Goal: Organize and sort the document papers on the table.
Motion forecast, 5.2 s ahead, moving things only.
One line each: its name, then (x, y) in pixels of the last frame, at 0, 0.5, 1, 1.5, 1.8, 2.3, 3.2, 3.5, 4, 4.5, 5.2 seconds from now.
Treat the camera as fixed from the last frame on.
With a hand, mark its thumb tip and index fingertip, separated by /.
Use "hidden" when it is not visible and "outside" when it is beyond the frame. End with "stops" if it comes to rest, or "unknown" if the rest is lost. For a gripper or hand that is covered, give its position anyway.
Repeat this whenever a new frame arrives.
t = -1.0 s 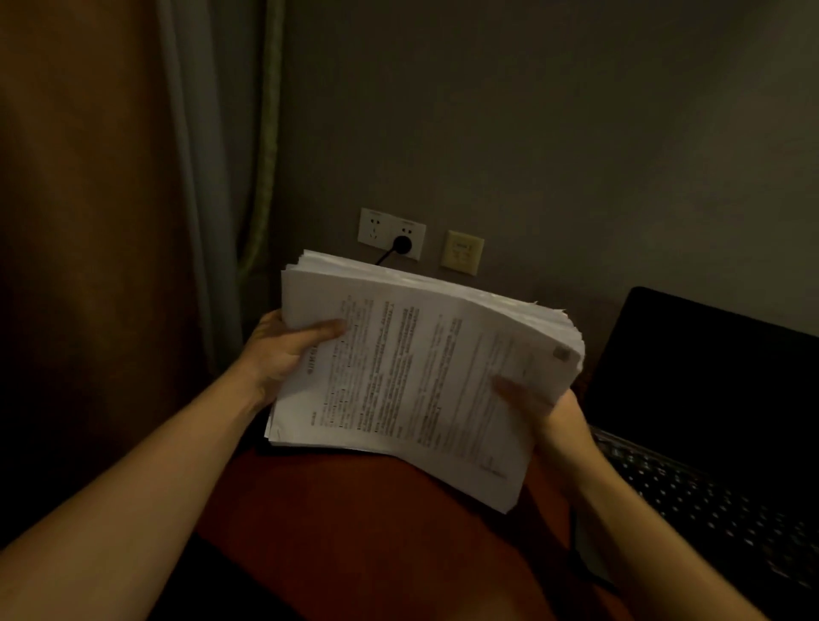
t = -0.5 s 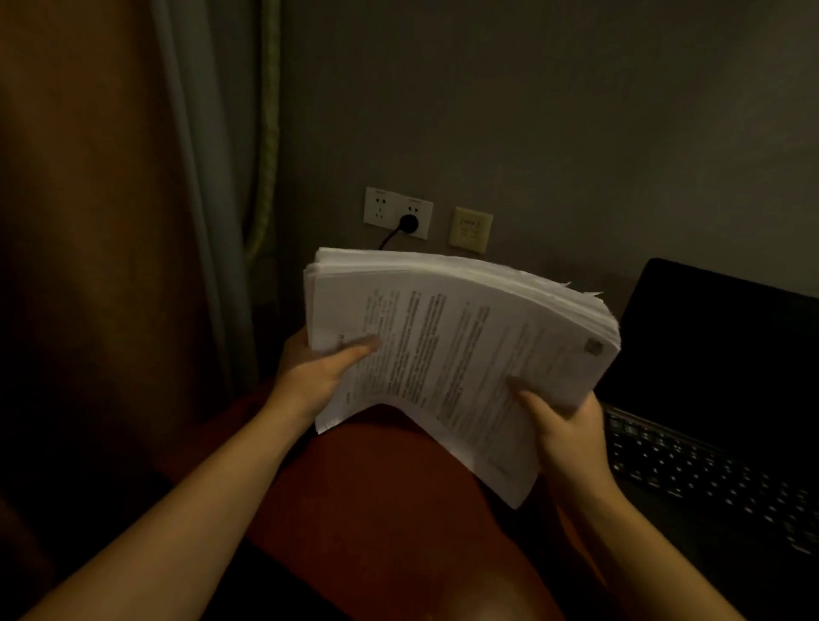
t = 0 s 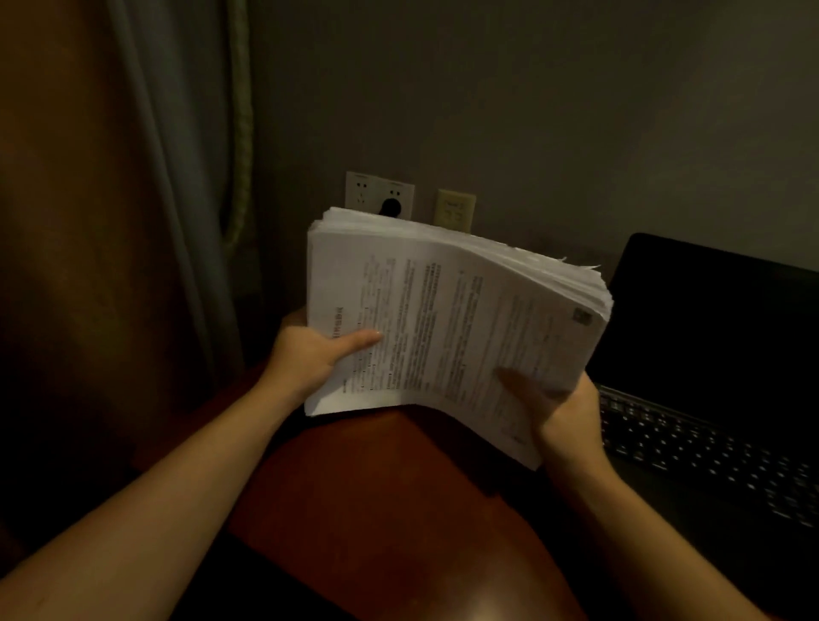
thick stack of printed papers: (445, 330) (452, 331) (450, 334) (441, 295) (449, 297) (447, 276) (419, 312) (370, 383) (361, 363) (363, 350) (373, 353)
left hand: (375, 339)/(360, 323) (372, 280)/(365, 255) (381, 297)/(372, 279) (422, 220)/(411, 197) (433, 202)/(422, 136) (384, 219)/(383, 216) (367, 239)/(355, 265) (330, 341)/(316, 311) (321, 325)/(333, 290) (324, 315)/(341, 294) (342, 314)/(344, 296)
right hand: (503, 372)/(525, 350) (542, 310)/(556, 278) (536, 299)/(562, 277) (485, 269)/(501, 234) (486, 255)/(498, 225) (502, 260)/(510, 244) (476, 270)/(464, 272) (427, 369)/(459, 326) (410, 349)/(435, 318) (411, 338)/(427, 313) (399, 339)/(425, 325)

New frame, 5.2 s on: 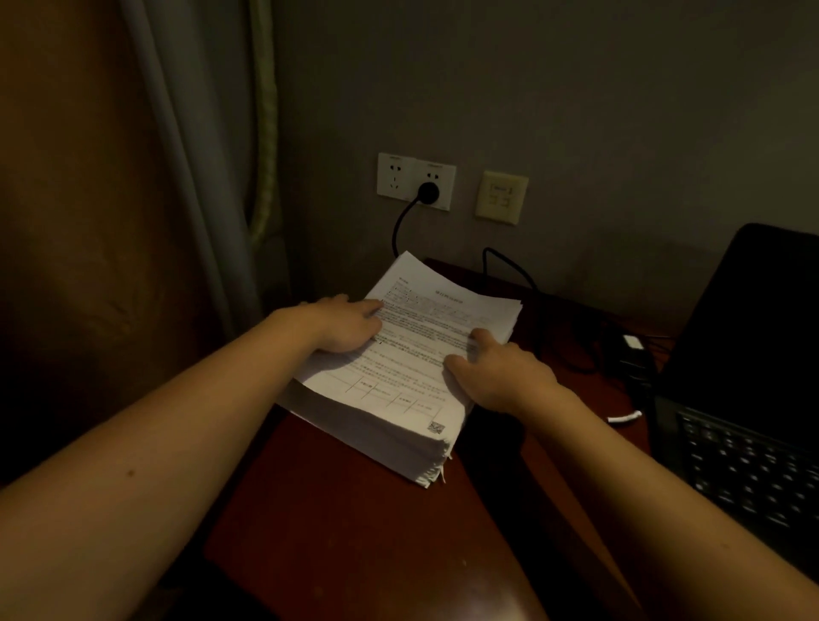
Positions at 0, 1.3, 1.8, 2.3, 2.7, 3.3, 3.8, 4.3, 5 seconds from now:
thick stack of printed papers: (409, 357) (418, 325) (418, 325) (418, 325) (418, 325) (418, 325) (418, 325) hidden hidden
left hand: (378, 318)/(379, 296) outside outside outside/(806, 258) outside/(785, 361) outside outside outside outside
right hand: (446, 351)/(473, 331) outside outside outside outside outside outside outside outside

